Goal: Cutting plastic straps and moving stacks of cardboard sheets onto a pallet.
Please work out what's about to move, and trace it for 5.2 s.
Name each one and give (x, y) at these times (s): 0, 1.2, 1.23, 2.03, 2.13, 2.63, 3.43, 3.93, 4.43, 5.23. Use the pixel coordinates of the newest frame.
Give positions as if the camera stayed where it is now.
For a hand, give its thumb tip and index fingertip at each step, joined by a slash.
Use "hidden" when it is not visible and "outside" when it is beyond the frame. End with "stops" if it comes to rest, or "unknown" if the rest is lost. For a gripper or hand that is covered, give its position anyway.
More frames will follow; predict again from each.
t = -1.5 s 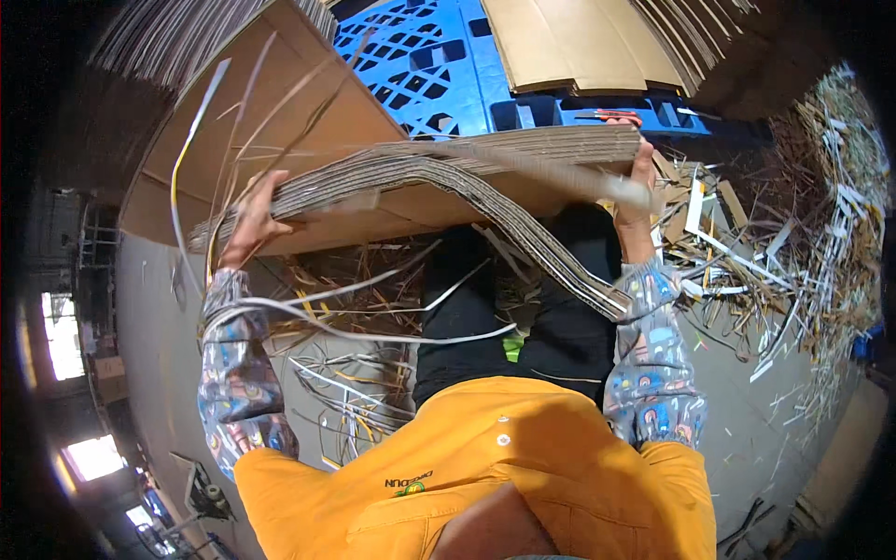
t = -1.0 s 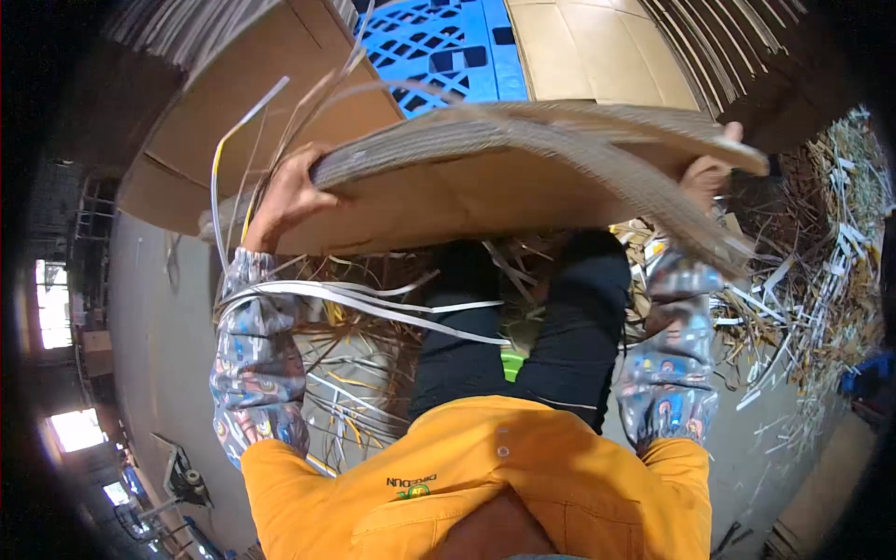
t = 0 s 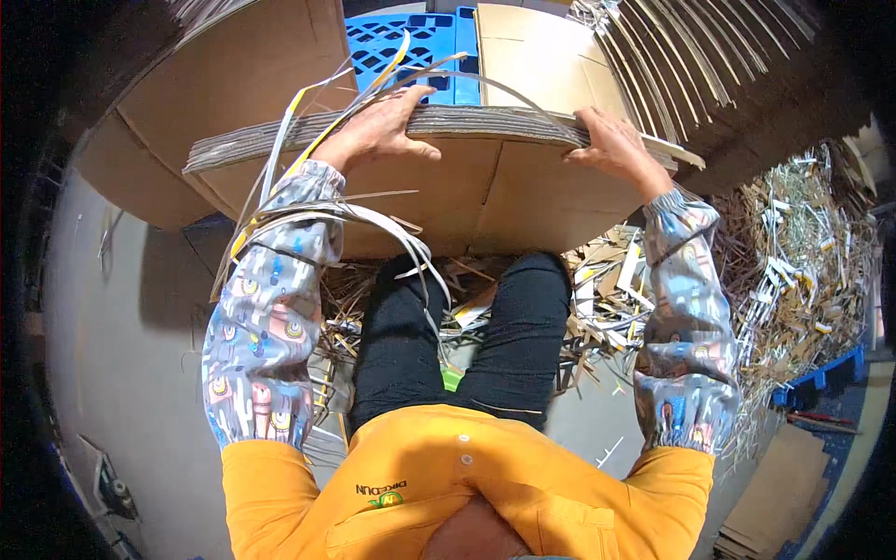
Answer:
thick stack of brown cardboard sheets: (448, 175) (430, 176) (432, 175) (429, 179) (427, 178) (429, 183) (444, 165) (455, 180) stops
bundle of brown cardboard trim strips: (588, 133) (524, 257) (536, 259) (540, 229) (541, 228) (540, 242) (530, 237) (525, 258) (520, 261) (515, 260)
loose white and yellow strips: (308, 210) (349, 216) (350, 214) (345, 217) (344, 219) (352, 235) (350, 179) (381, 162) stops
left hand: (433, 155)/(428, 94) (450, 140)/(482, 92) (453, 141)/(483, 93) (465, 170)/(485, 103) (466, 169)/(487, 101) (462, 165)/(482, 119) (518, 123)/(511, 114) (543, 140)/(527, 126) (538, 134)/(526, 123) (525, 82)/(520, 93)
right hand: (572, 153)/(582, 115) (519, 197)/(520, 206) (552, 165)/(552, 171) (554, 130)/(573, 130) (556, 131)/(574, 131) (522, 182)/(533, 195) (577, 128)/(585, 140) (581, 142)/(587, 157) (577, 140)/(579, 148) (578, 140)/(574, 149)

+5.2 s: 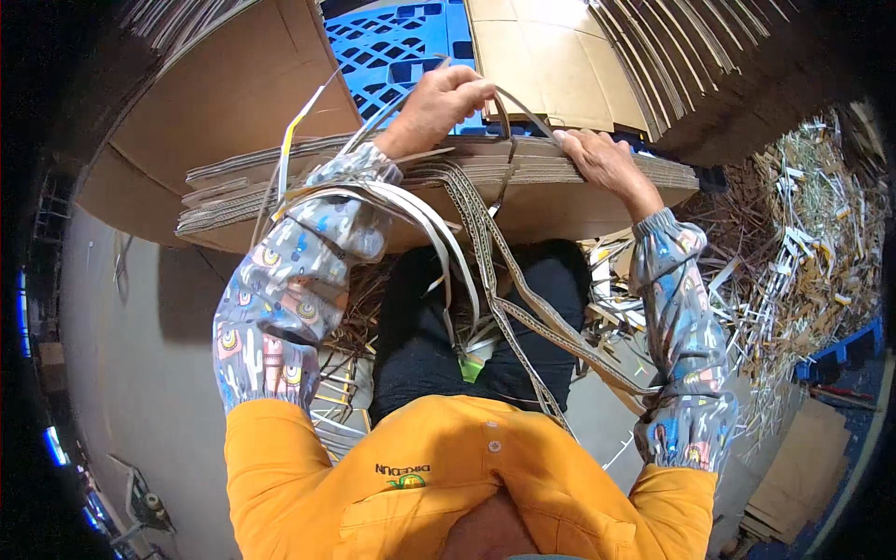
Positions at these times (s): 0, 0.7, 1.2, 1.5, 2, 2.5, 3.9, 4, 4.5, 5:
thick stack of brown cardboard sheets: (441, 189) (424, 206) (400, 208) (400, 214) (388, 226) (405, 215) (395, 186) (393, 183) (404, 178) (411, 180)
bundle of brown cardboard trim strips: (501, 273) (513, 272) (499, 245) (513, 244) (477, 260) (416, 315) (263, 271) (256, 271) (215, 219) (207, 392)
loose white and yellow strips: (364, 192) (296, 298) (301, 293) (304, 288) (281, 291) (265, 308) (220, 408) (227, 412) (238, 403) (329, 430)
left hand: (491, 87)/(490, 99) (391, 200)/(386, 147) (431, 186)/(414, 144) (442, 190)/(418, 148) (420, 212)/(403, 184) (388, 204)/(357, 187) (190, 288)/(188, 285) (195, 283)/(196, 283) (176, 278)/(173, 282) (279, 399)/(270, 402)
right hand: (562, 137)/(563, 144) (557, 128)/(564, 130) (467, 205)/(476, 154) (497, 188)/(486, 158) (457, 253)/(462, 228) (389, 318)/(394, 296) (442, 87)/(467, 97) (443, 90)/(466, 100) (461, 76)/(480, 82) (467, 77)/(485, 83)

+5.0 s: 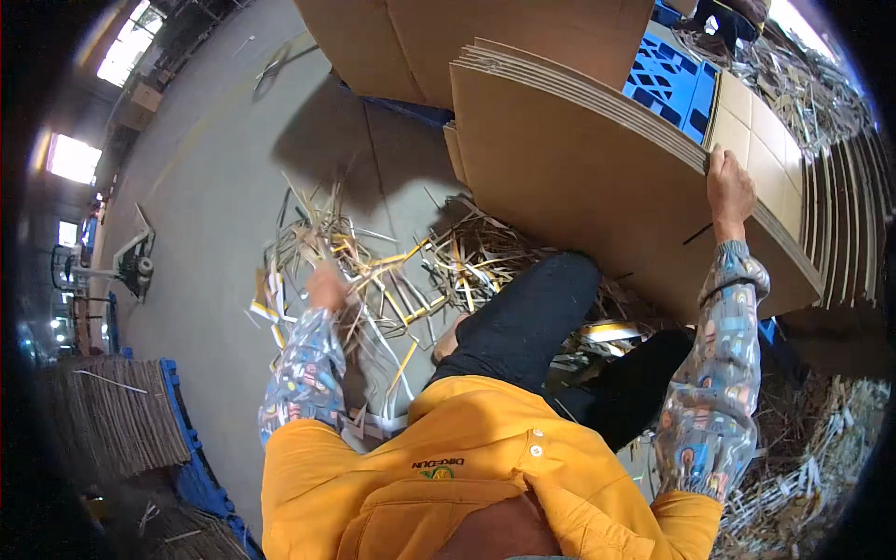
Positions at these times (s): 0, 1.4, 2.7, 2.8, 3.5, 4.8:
thick stack of brown cardboard sheets: (616, 189) (590, 164) (589, 165) (589, 165) (600, 170) (635, 200)
left hand: (345, 278)/(333, 274) (456, 68)/(458, 63) (475, 66)/(463, 71) (475, 65)/(464, 70) (426, 66)/(413, 53) (473, 100)/(486, 66)
right hand: (714, 147)/(717, 161) (719, 152)/(720, 169) (724, 152)/(722, 170) (724, 153)/(722, 170) (719, 152)/(720, 169) (683, 273)/(668, 270)

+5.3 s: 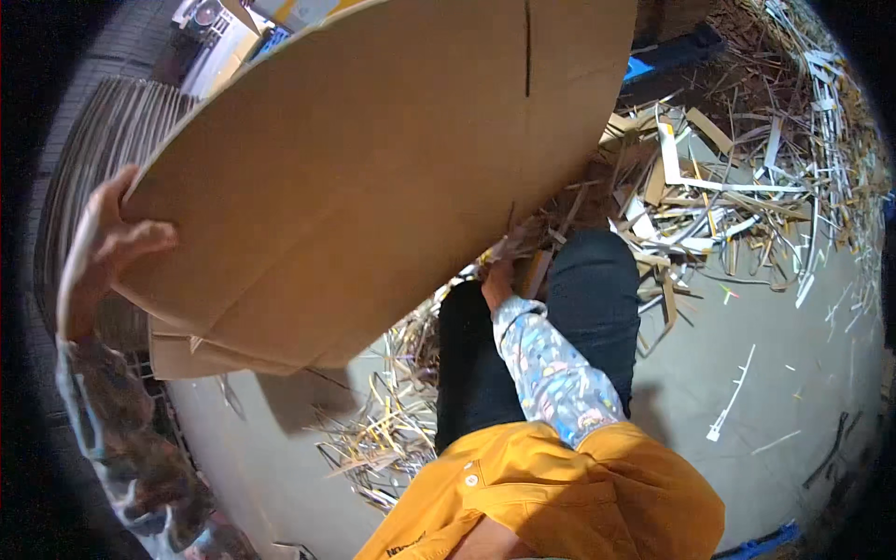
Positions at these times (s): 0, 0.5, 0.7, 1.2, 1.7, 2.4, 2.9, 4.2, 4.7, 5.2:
thick stack of brown cardboard sheets: (385, 175) (324, 176) (318, 183) (244, 181) (282, 4) (428, 51) (451, 51) (460, 69) stops
left hand: (152, 245)/(137, 197) (65, 220)/(75, 140) (69, 376)/(50, 290) (219, 388)/(219, 375) (253, 228)/(270, 200) (361, 173)/(359, 174) (354, 153)/(356, 170) (394, 106)/(383, 88) (391, 105)/(381, 88) (399, 96)/(383, 88)
right hand: (494, 248)/(478, 256) (518, 307)/(487, 291) (497, 243)/(462, 222) outside unknown

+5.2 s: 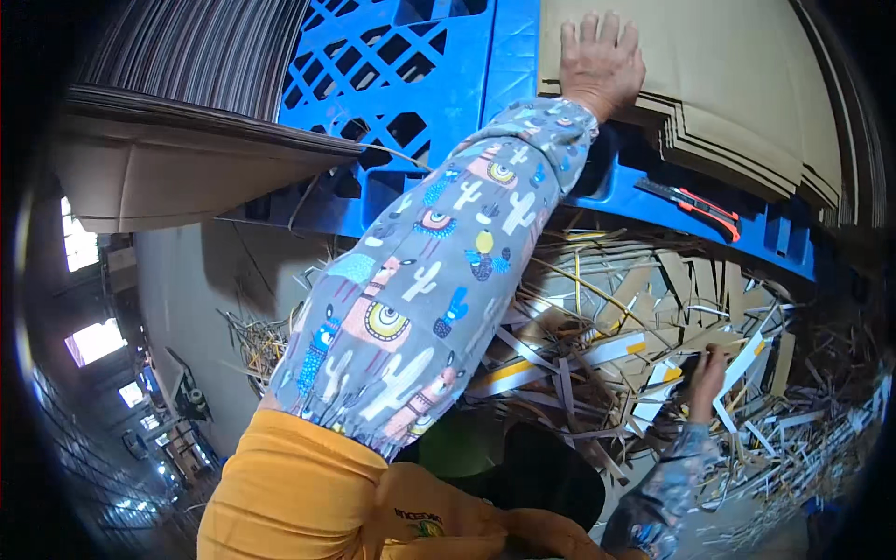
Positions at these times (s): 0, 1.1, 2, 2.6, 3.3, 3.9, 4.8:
thinner stack of brown cardboard sheets: (189, 165) (189, 165) (181, 193) (235, 245) (407, 284) (433, 228) (458, 226)
left hand: (641, 51)/(633, 28) (305, 348)/(292, 329) (162, 308)/(128, 309) (137, 340)/(122, 322) (192, 368)/(185, 338) (198, 298)/(165, 253) (287, 383)/(208, 297)
right hand: (709, 353)/(712, 348) (196, 174)/(161, 114) (102, 225)/(77, 182) (130, 443)/(81, 435) unknown

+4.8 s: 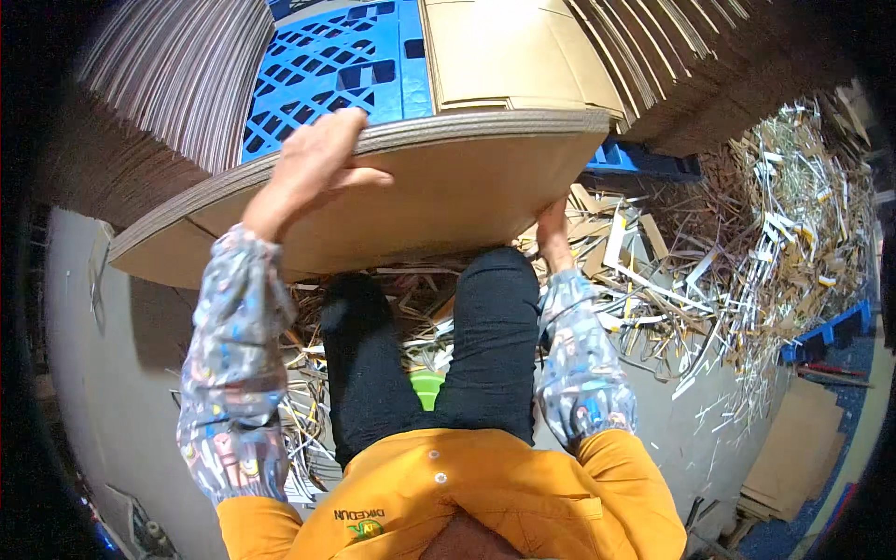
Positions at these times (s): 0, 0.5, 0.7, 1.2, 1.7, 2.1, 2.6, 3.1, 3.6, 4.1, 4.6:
thinner stack of brown cardboard sheets: (399, 196) (371, 190) (378, 187) (372, 175) (362, 182) (358, 186) (342, 197) (344, 188) (324, 210) (363, 183) (363, 172)
thin trim strips with yellow and white ends: hidden hidden hidden (528, 88) (511, 124) (477, 180) (457, 202) (447, 198) (465, 190) (511, 141) (455, 123)
left hand: (379, 180)/(351, 133) (401, 144)/(362, 111) (406, 140)/(369, 106) (410, 114)/(381, 75) (405, 112)/(379, 75) (396, 113)/(378, 74) (407, 123)/(377, 84) (285, 152)/(274, 105) (236, 206)/(215, 179) (290, 174)/(264, 141) (292, 152)/(267, 122)
right hand: (572, 186)/(552, 171) (579, 129)/(613, 88) (569, 124)/(574, 80) (567, 126)/(595, 108) (545, 181)/(545, 147) (494, 238)/(508, 198) (464, 253)/(486, 261) (517, 186)/(520, 172) (527, 151)/(545, 110) (490, 107)/(519, 62) (487, 166)/(487, 148)

